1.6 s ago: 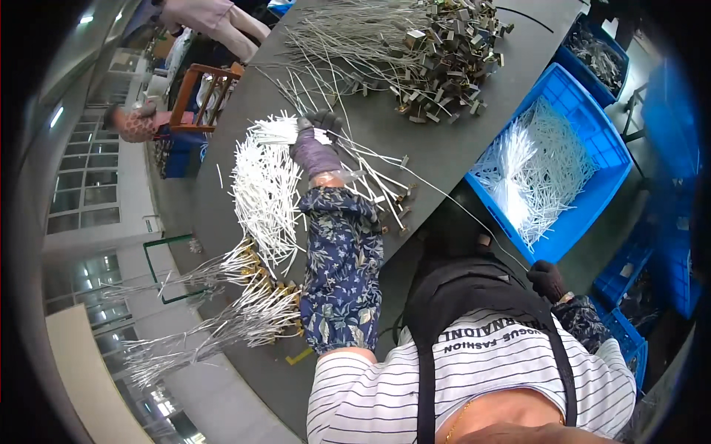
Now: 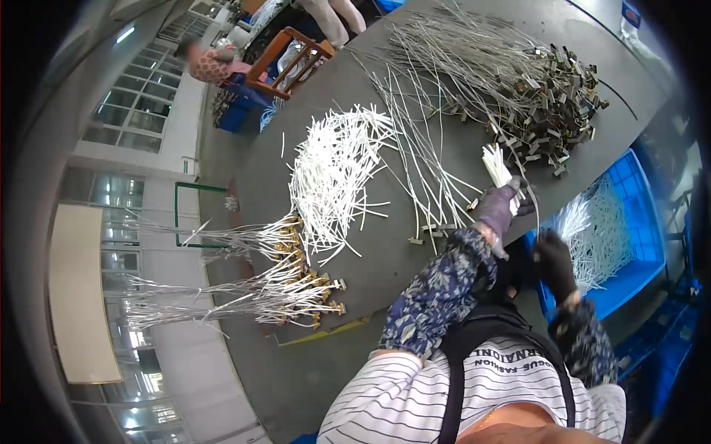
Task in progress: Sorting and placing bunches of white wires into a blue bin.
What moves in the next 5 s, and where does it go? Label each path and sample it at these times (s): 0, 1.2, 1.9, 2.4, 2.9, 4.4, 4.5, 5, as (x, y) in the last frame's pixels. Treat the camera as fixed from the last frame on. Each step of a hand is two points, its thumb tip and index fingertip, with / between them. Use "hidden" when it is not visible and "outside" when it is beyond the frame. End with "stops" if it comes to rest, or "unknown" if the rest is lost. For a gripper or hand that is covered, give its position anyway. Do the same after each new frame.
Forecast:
bunch of short white sleeves: (499, 172) (417, 137) (493, 201) (457, 197) (446, 179) (457, 146) (459, 162) (430, 146)
thin wire with metal connector: (520, 169) (510, 226) (492, 203) (449, 181) hidden hidden hidden hidden
thin wire with metal connector: hidden hidden hidden hidden (497, 135) (469, 274) (463, 280) (473, 276)
left hand: (512, 178)/(521, 184) (419, 126)/(432, 131) (499, 200)/(507, 205) (479, 209)/(473, 211) (464, 189)/(468, 204) (478, 152)/(483, 156) (478, 164)/(485, 168) (445, 151)/(457, 155)
right hand: (534, 255)/(536, 250) (553, 337)/(554, 339) (540, 312)/(538, 311) (490, 248)/(496, 224) (535, 181)/(535, 175) (548, 342)/(552, 342) (548, 342)/(551, 342) (553, 343)/(557, 345)

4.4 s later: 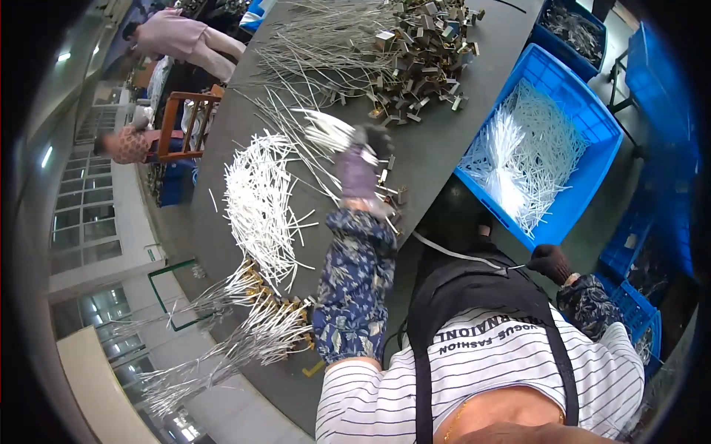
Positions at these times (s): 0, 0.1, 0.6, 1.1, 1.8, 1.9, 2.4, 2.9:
bunch of short white sleeves: (333, 133) (343, 146) (312, 145) (328, 149) (314, 179) (330, 174) (315, 202) (365, 197)
thin wire with metal connector: (420, 238) (418, 245) (414, 242) (406, 242) (404, 210) (402, 210) (389, 230) (352, 185)
left hand: (355, 128)/(364, 129) (361, 139)/(372, 138) (327, 142)/(343, 139) (340, 150)/(351, 147) (342, 170)/(357, 166) (344, 171)/(356, 168) (319, 188)/(328, 181) (378, 194)/(373, 196)
right hand: (531, 266)/(535, 264) (531, 266)/(536, 264) (538, 264)/(543, 264) (539, 268)/(541, 268) (518, 245)/(522, 249) (508, 242)/(511, 244) (508, 249)/(511, 249) (448, 221)/(448, 215)

